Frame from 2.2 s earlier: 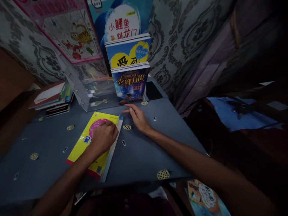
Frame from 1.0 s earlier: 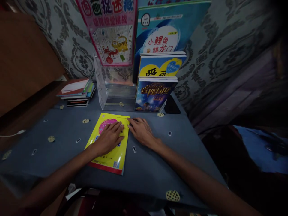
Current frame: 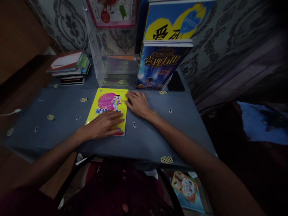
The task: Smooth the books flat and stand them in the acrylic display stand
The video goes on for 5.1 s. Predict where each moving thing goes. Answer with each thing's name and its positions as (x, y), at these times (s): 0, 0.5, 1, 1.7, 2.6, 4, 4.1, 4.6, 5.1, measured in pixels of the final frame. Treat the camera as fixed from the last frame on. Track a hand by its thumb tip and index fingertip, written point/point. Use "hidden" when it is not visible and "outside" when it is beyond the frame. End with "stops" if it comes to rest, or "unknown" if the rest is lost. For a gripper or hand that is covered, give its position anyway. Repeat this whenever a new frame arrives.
yellow workbook with pink circle: (108, 110) (108, 110) (108, 111) (108, 110) (108, 112) (88, 96) (83, 87) (103, 97) outside
left hand: (121, 130)/(125, 122) (117, 135)/(120, 131) (116, 133)/(120, 132) (121, 123)/(125, 119) (114, 103)/(118, 97) (68, 72)/(78, 72) (49, 54)/(67, 55) (86, 92)/(89, 90) outside
right hand: (124, 100)/(124, 97) (125, 112)/(122, 111) (127, 129)/(117, 125) (124, 145)/(121, 143) (123, 130)/(120, 126) (107, 96)/(111, 92) (101, 82)/(107, 84) (112, 96)/(114, 95) outside

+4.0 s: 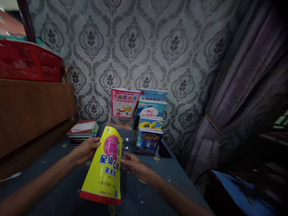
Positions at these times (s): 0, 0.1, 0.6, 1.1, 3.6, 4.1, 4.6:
yellow workbook with pink circle: (106, 161) (108, 154) (115, 162) (122, 112) (121, 96) stops
left hand: (105, 145)/(106, 143) (104, 137)/(106, 135) (103, 156)/(104, 155) (109, 111)/(110, 109) (116, 103)/(113, 98) (116, 104)/(114, 98) (117, 103)/(116, 97)
right hand: (119, 162)/(119, 157) (120, 151)/(119, 151) (125, 162)/(123, 161) (133, 118)/(131, 115) unknown

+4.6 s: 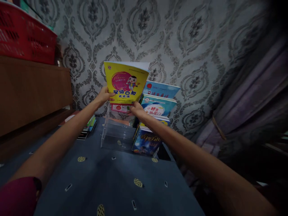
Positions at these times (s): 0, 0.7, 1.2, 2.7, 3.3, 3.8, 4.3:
yellow workbook with pink circle: (125, 86) (126, 91) (126, 95) stops
reddish-brown book with white panel: (69, 119) (69, 119) (69, 119) (69, 119) (69, 119) (69, 119) (77, 121)
left hand: (117, 95)/(116, 88) (116, 96)/(115, 87) (117, 94)/(115, 87) (108, 111)/(108, 99) unknown

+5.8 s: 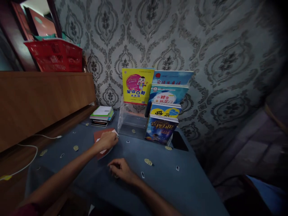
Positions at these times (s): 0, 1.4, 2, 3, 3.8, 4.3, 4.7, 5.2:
reddish-brown book with white panel: (105, 142) (119, 149) (119, 149) (119, 150) (119, 151) (118, 150) (117, 152) (118, 162)
left hand: (117, 137)/(114, 141) (106, 140)/(106, 140) (109, 138)/(112, 136) (131, 142)/(135, 142) (127, 141)/(134, 141) (128, 143)/(134, 142) (127, 147)/(134, 145) (119, 155)/(122, 148)
right hand: (107, 166)/(106, 168) (118, 161)/(117, 155) (118, 160)/(117, 154) (117, 160)/(118, 155) (130, 150)/(129, 144) (131, 150)/(130, 143) (131, 154)/(132, 147) (133, 175)/(133, 170)

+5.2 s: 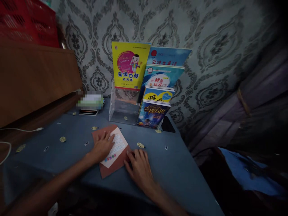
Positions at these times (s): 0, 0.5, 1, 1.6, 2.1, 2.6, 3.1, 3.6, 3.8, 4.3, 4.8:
reddish-brown book with white panel: (111, 149) (118, 144) (118, 145) (118, 145) (118, 144) (119, 143) (120, 142) (119, 141) (119, 141) (120, 138) (120, 138)
left hand: (112, 143)/(114, 135) (120, 138)/(124, 133) (110, 130)/(113, 125) (111, 129)/(113, 126) (111, 129)/(113, 125) (128, 133)/(132, 130) (130, 148)/(136, 145) (128, 168)/(135, 163) (125, 164)/(135, 164) (126, 159)/(136, 159) (128, 160)/(136, 160)
right hand: (126, 159)/(126, 155) (130, 149)/(129, 155) (112, 131)/(108, 123) (120, 133)/(119, 125) (133, 129)/(129, 124) (134, 129)/(129, 125) (132, 132)/(128, 126) (132, 133)/(128, 126) (132, 132)/(128, 126) (132, 132)/(129, 127) (130, 143)/(125, 137)

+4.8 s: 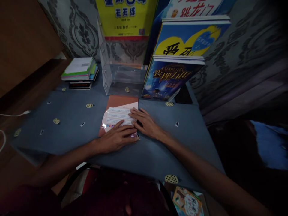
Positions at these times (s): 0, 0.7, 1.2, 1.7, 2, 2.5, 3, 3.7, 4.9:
left hand: (130, 141)/(139, 140) (115, 109)/(120, 105) (116, 109)/(120, 105) (116, 110)/(120, 105) (115, 110)/(120, 105) (115, 109)/(120, 104) (114, 108)/(115, 100) (110, 103)/(109, 95) (110, 105)/(111, 97)
right hand: (133, 121)/(127, 114) (123, 136)/(113, 130) (105, 149)/(96, 143) (120, 153)/(110, 146) (127, 155)/(115, 147) (132, 127)/(125, 118) (133, 114)/(129, 106) (131, 125)/(130, 113) (135, 118)/(140, 103)

